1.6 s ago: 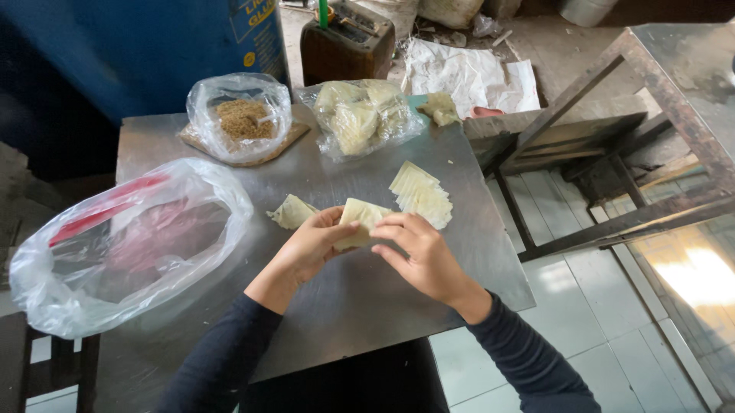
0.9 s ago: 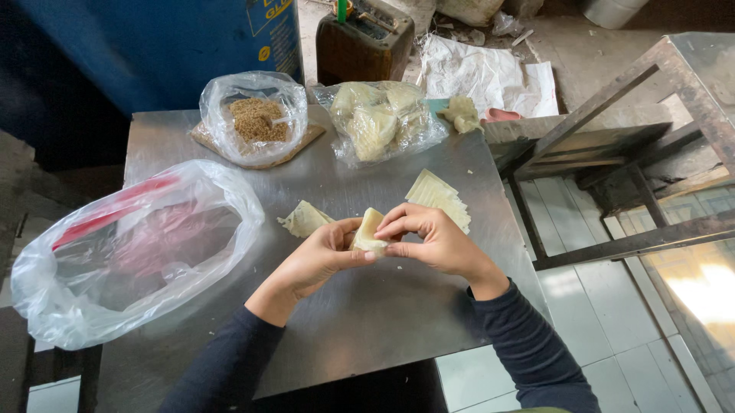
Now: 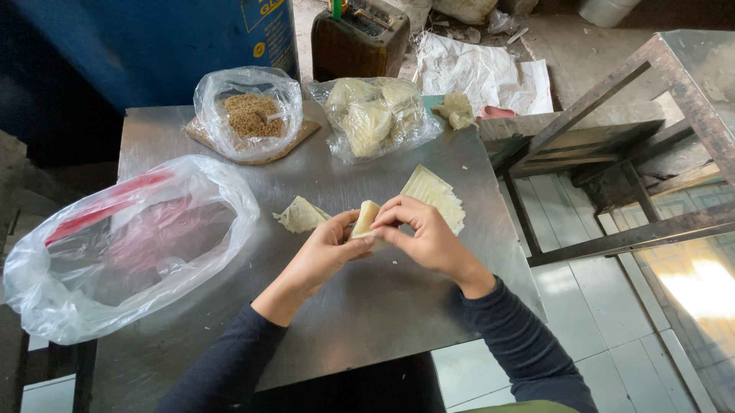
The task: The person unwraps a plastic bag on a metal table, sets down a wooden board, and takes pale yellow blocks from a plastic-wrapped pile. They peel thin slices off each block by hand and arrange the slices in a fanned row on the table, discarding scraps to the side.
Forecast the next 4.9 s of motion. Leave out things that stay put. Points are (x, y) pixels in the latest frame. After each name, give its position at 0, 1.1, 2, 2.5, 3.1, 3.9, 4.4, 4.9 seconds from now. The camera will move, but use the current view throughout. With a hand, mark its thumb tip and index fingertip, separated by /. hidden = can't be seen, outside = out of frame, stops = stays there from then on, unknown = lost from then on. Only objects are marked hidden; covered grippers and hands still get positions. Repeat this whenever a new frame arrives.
pale yellow block of thin slices: (365, 220) (375, 228) (381, 236) (379, 231) (381, 235) (387, 242) stops
thin pale yellow slice: hidden hidden hidden hidden hidden hidden (467, 207) (450, 246)
left hand: (370, 239)/(374, 214) (361, 241)/(373, 218) (380, 256)/(389, 226) (368, 239)/(379, 221) (370, 242)/(382, 226) (387, 265)/(395, 232) (378, 251)/(389, 233) (379, 251)/(389, 233)
right hand: (383, 233)/(376, 229) (440, 246)/(436, 226) (405, 236)/(401, 231) (463, 236)/(448, 223) (454, 246)/(442, 230) (401, 264)/(397, 255) (481, 225)/(475, 212) (461, 258)/(446, 240)

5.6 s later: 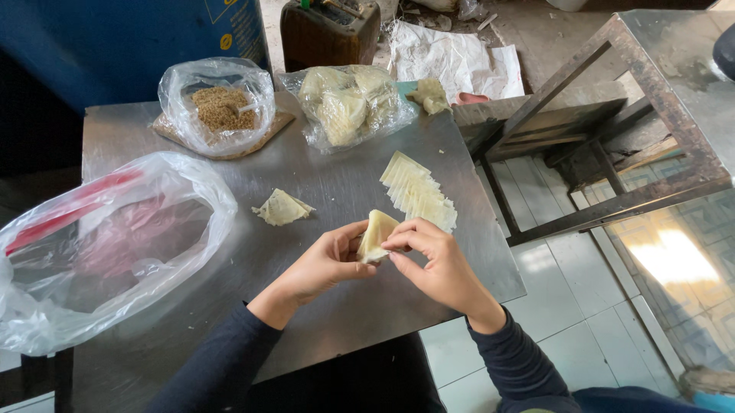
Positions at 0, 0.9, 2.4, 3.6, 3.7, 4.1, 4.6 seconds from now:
thin pale yellow slice: hidden hidden (398, 237) (430, 237) (430, 237) hidden hidden
left hand: (374, 272)/(386, 224) (357, 241)/(368, 215) (381, 255)/(387, 231) (358, 233)/(377, 227) (360, 233)/(376, 226) (359, 232)/(386, 226) (370, 245)/(382, 224)
right hand: (393, 258)/(386, 246) (450, 235)/(432, 220) (400, 252)/(398, 246) (447, 249)/(435, 237) (446, 248)/(435, 236) (394, 273)/(396, 249) (390, 253)/(386, 247)

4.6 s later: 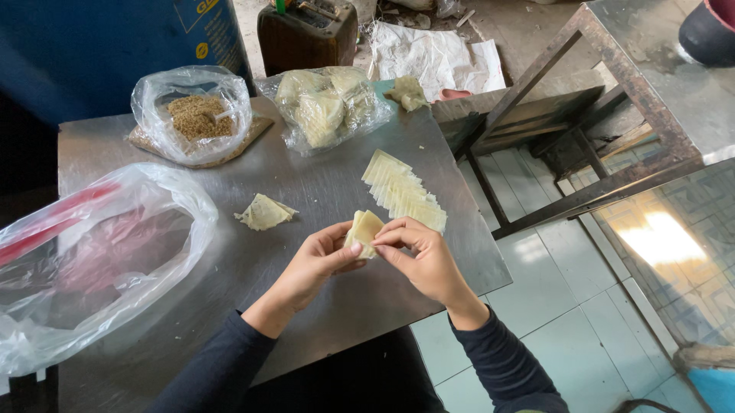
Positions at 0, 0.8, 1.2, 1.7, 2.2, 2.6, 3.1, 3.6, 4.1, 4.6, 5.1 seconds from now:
pale yellow block of thin slices: (365, 233) (356, 232) (359, 231) (361, 227) (361, 226) (364, 237) (359, 232) (360, 236) (361, 237) (375, 248) (373, 246)
thin pale yellow slice: hidden hidden hidden hidden hidden hidden (469, 202) (434, 239) (433, 241) hidden hidden
left hand: (357, 244)/(368, 223) (354, 246)/(359, 225) (357, 247)/(363, 222) (366, 244)/(374, 224) (364, 252)/(374, 226) (347, 267)/(377, 232) (349, 242)/(363, 227) (351, 246)/(364, 232) (352, 246)/(365, 233) (364, 276)/(380, 244) (373, 269)/(382, 243)
right hand: (377, 251)/(373, 245) (442, 243)/(428, 230) (441, 250)/(426, 231) (360, 198)/(354, 194) (370, 234)/(358, 208) (380, 256)/(373, 245) (480, 199)/(475, 195) (443, 253)/(432, 241) (442, 257)/(429, 243) (418, 269)/(416, 248) (388, 257)/(382, 252)

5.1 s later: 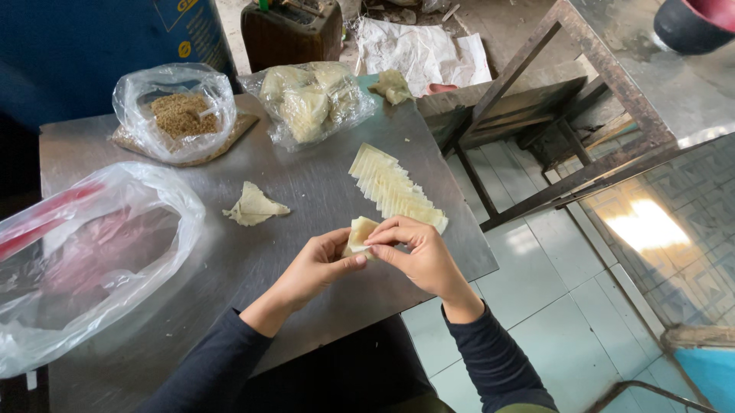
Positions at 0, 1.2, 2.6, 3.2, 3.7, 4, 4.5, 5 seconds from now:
pale yellow block of thin slices: (362, 236) (355, 237) (350, 227) (350, 226) (350, 236) (349, 235) (349, 238) (355, 239)
thin pale yellow slice: hidden hidden hidden hidden (436, 205) (432, 239) stops
left hand: (363, 260)/(371, 234) (344, 245)/(357, 226) (352, 245)/(358, 216) (353, 243)/(355, 218) (343, 234)/(353, 228) (341, 233)/(351, 227) (343, 235)/(352, 228) (347, 240)/(358, 230)
right hand: (378, 247)/(371, 242) (428, 255)/(416, 241) (367, 246)/(363, 233) (367, 234)/(366, 233) (442, 209)/(437, 203) (441, 246)/(430, 235) (436, 255)/(426, 239) (424, 262)/(424, 244)

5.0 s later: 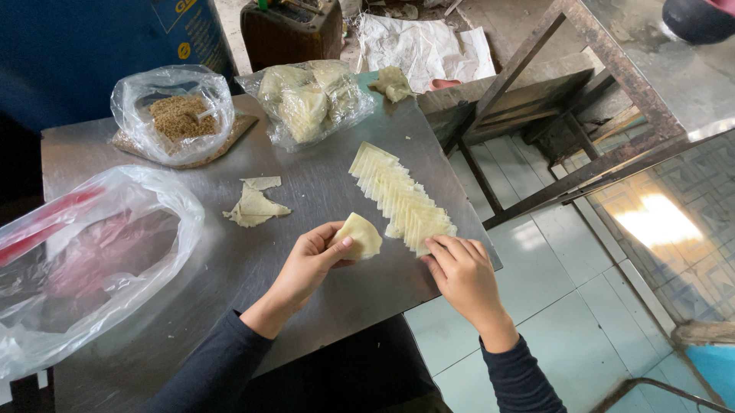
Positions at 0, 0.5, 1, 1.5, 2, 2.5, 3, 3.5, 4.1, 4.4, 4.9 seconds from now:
thin pale yellow slice: hidden hidden hidden hidden hidden hidden hidden hidden (387, 227) (449, 217) (438, 250)
left hand: (350, 238)/(361, 227) (363, 256)/(372, 224) (364, 253)/(370, 223) (358, 246)/(368, 231) (349, 239)/(359, 225) (352, 242)/(361, 228) (360, 246)/(369, 230) (367, 253)/(373, 223) (357, 243)/(366, 221) (349, 240)/(360, 224) (346, 243)/(358, 225)
right hand: (428, 259)/(428, 241) (372, 257)/(370, 239) (375, 251)/(368, 244) (376, 248)/(376, 242) (444, 249)/(435, 237) (443, 255)/(431, 242) (392, 262)/(397, 243) (369, 246)/(369, 239) (399, 219)/(396, 216) (458, 232)/(453, 218) (439, 266)/(429, 251)

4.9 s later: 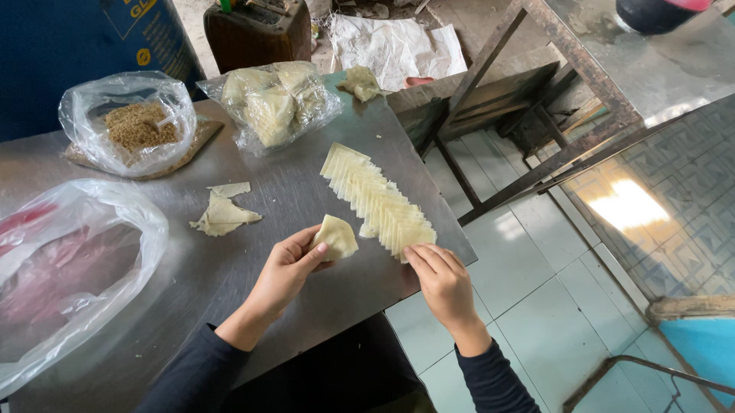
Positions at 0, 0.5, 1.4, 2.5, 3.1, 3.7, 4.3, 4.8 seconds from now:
pale yellow block of thin slices: (333, 239) (381, 264) (336, 257) (288, 277) (352, 265) (347, 263) (344, 263) (239, 270)
thin pale yellow slice: hidden hidden hidden hidden hidden hidden (452, 229) (413, 261)
torn pale yellow scrap: hidden hidden hidden (288, 219) (202, 186) stops
left hand: (323, 243)/(335, 225) (372, 297)/(382, 249) (327, 269)/(336, 251) (275, 295)/(282, 271) (352, 271)/(354, 254) (342, 266)/(338, 261) (337, 273)/(326, 248) (258, 280)/(224, 250)
right hand: (418, 261)/(407, 246) (389, 288)/(388, 267) (458, 217)/(455, 205) (299, 221)/(292, 209) (371, 269)/(366, 259) (425, 267)/(407, 258) (454, 239)/(451, 228) (426, 248)/(432, 238)

